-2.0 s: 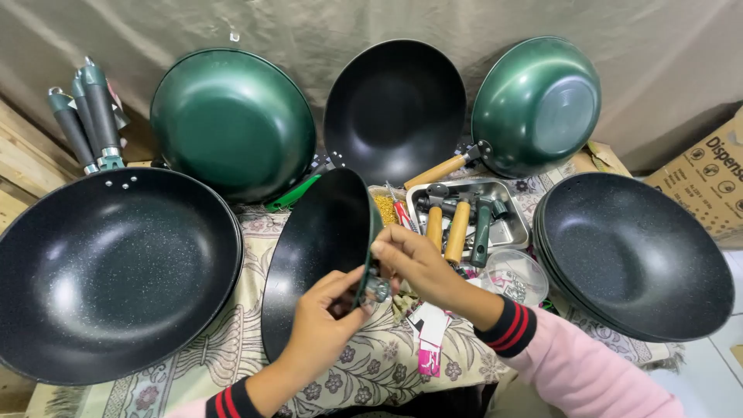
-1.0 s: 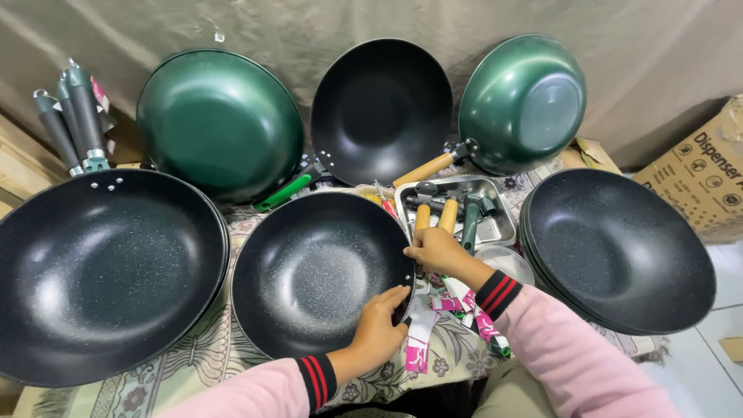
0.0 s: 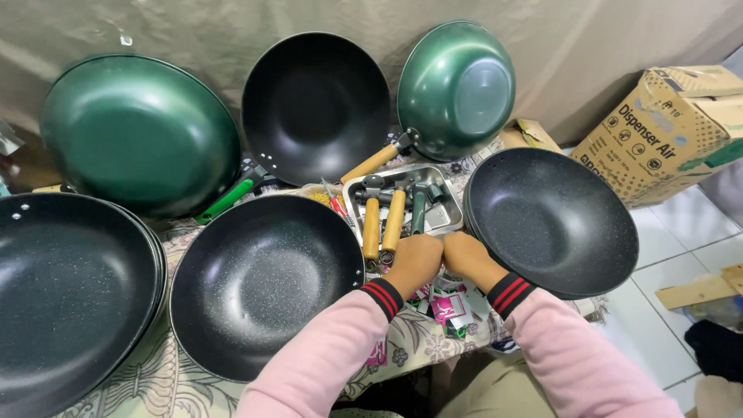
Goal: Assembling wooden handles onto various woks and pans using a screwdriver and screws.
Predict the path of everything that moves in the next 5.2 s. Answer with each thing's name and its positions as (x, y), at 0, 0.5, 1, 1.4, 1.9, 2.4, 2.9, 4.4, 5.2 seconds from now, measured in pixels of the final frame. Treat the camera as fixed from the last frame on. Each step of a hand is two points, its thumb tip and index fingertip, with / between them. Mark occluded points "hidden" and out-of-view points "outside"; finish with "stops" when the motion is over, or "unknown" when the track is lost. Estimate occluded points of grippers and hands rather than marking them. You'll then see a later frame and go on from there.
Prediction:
left hand: (436, 254)/(433, 259) (441, 256)/(431, 264) (436, 254)/(430, 261) (436, 255)/(433, 258) (354, 260)/(366, 256) (315, 284)/(317, 265) (317, 265)/(319, 263) (349, 294)/(349, 289) (349, 297)/(350, 293)
right hand: (446, 256)/(451, 256) (447, 258)/(450, 261) (440, 261)/(445, 260) (441, 254)/(444, 253) (388, 251)/(386, 243) (320, 262)/(319, 258) (317, 262)/(313, 258) (360, 276)/(365, 274) (360, 277)/(367, 273)

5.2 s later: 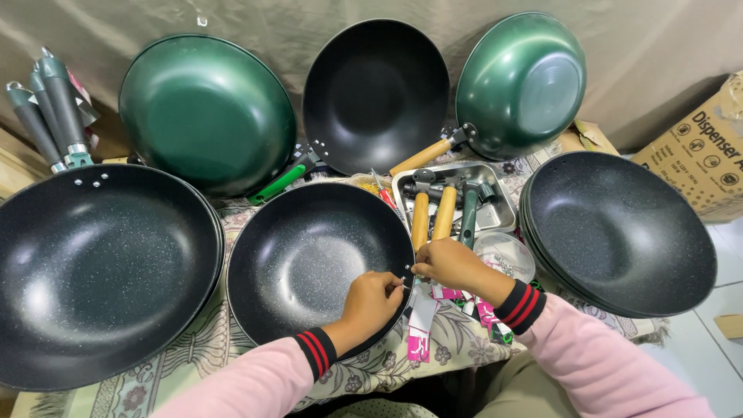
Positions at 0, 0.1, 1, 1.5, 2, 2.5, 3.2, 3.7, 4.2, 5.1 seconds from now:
left hand: (398, 288)/(399, 285) (399, 288)/(399, 285) (401, 286)/(399, 284) (401, 286)/(399, 284) (400, 286)/(399, 285) (399, 286)/(398, 283) (400, 286)/(399, 284) (399, 285)/(399, 284) (396, 287)/(401, 286) (486, 257)/(482, 255)
right hand: (413, 270)/(418, 266) (413, 270)/(418, 265) (412, 276)/(419, 285) (409, 276)/(414, 288) (409, 278)/(415, 287) (419, 280)/(422, 289) (416, 280)/(418, 282) (416, 277)/(422, 278) (417, 276)/(420, 279) (484, 260)/(485, 257)

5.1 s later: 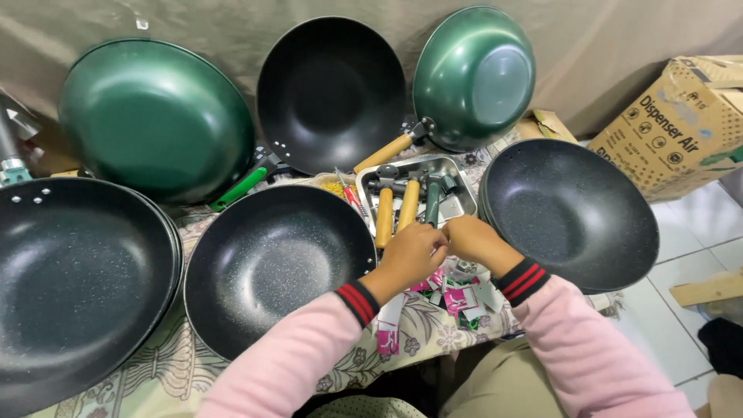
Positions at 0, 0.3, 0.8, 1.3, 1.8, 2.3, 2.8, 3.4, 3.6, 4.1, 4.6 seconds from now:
left hand: (444, 249)/(441, 246) (447, 250)/(441, 250) (446, 249)/(442, 253) (447, 237)/(444, 241) (439, 236)/(435, 242) (347, 266)/(356, 273) (338, 266)/(342, 268) (334, 269)/(336, 278) (338, 267)/(341, 276) (380, 316)/(365, 273) (365, 304)/(365, 276)
right hand: (446, 251)/(447, 248) (447, 251)/(453, 249) (450, 246)/(452, 250) (450, 242)/(454, 246) (450, 233)/(456, 235) (360, 268)/(359, 262) (343, 264)/(340, 261) (340, 272)/(332, 266) (344, 270)/(340, 268) (359, 251)/(363, 255) (366, 239)/(370, 240)

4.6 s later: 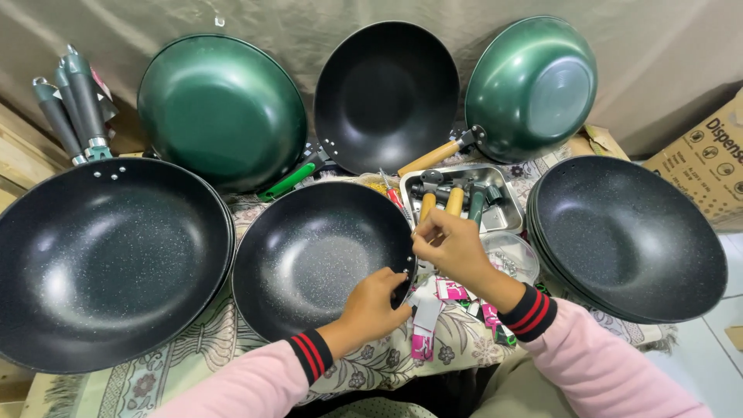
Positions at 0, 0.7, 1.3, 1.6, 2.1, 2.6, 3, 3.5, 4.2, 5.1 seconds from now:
left hand: (407, 304)/(408, 277) (378, 275)/(383, 241) (383, 286)/(389, 254) (383, 286)/(388, 253) (382, 288)/(389, 255) (382, 288)/(391, 255) (383, 289)/(390, 258) (378, 282)/(386, 249) (378, 283)/(385, 251) (382, 288)/(391, 255)
right hand: (417, 240)/(422, 241) (402, 239)/(403, 238) (392, 250)/(396, 249) (390, 252)/(395, 251) (394, 251)/(389, 242) (394, 252)/(391, 242) (391, 255)/(395, 246) (406, 245)/(391, 233) (407, 249)/(392, 248) (394, 251)/(395, 247)

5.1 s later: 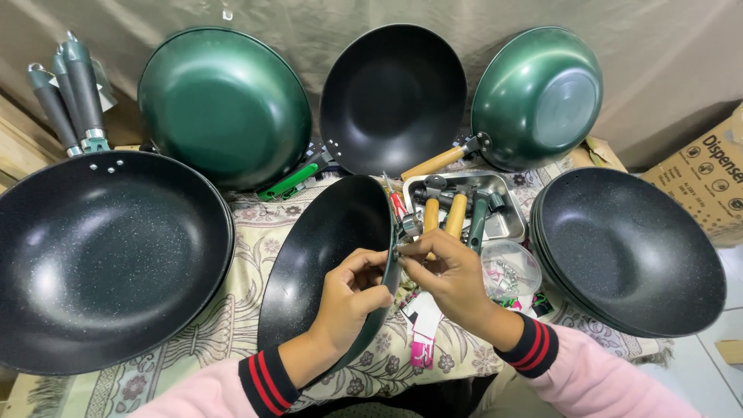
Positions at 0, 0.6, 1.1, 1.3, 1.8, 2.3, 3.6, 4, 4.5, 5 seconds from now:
right hand: (402, 259)/(404, 255) (408, 261)/(401, 251) (401, 258)/(400, 252) (402, 259)/(399, 254) (403, 258)/(400, 250) (401, 258)/(400, 256) (402, 250)/(401, 245) (400, 252)/(405, 253) (413, 237)/(420, 241) (413, 247)/(422, 248)

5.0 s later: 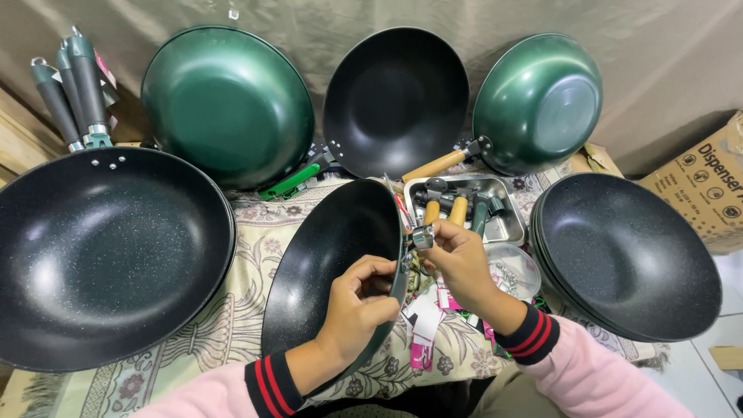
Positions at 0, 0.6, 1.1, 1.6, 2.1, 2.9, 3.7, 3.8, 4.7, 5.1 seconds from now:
black speckled wok with green exterior: (334, 279) (335, 276) (349, 278) (355, 303) (343, 303) (338, 288) stops
red and white screwdriver: (401, 204) (401, 204) (401, 204) (401, 204) (401, 204) (401, 204) (409, 171) (405, 163) (321, 239) (326, 236)
left hand: (395, 310)/(404, 276) (402, 293)/(405, 260) (406, 265)/(408, 219) (309, 226)/(322, 191) (275, 238)/(278, 226) (354, 224)/(354, 209) (415, 190)/(406, 176) (409, 185)/(395, 165) (328, 265)/(339, 251) (331, 268)/(334, 250)
right hand: (416, 249)/(425, 250) (415, 247)/(406, 238) (434, 261)/(415, 221) (419, 237)/(397, 201) (419, 246)/(409, 221) (412, 214)/(413, 205) (412, 190)/(414, 195) (407, 188)/(409, 187) (332, 261)/(332, 262) (334, 261)/(333, 263)

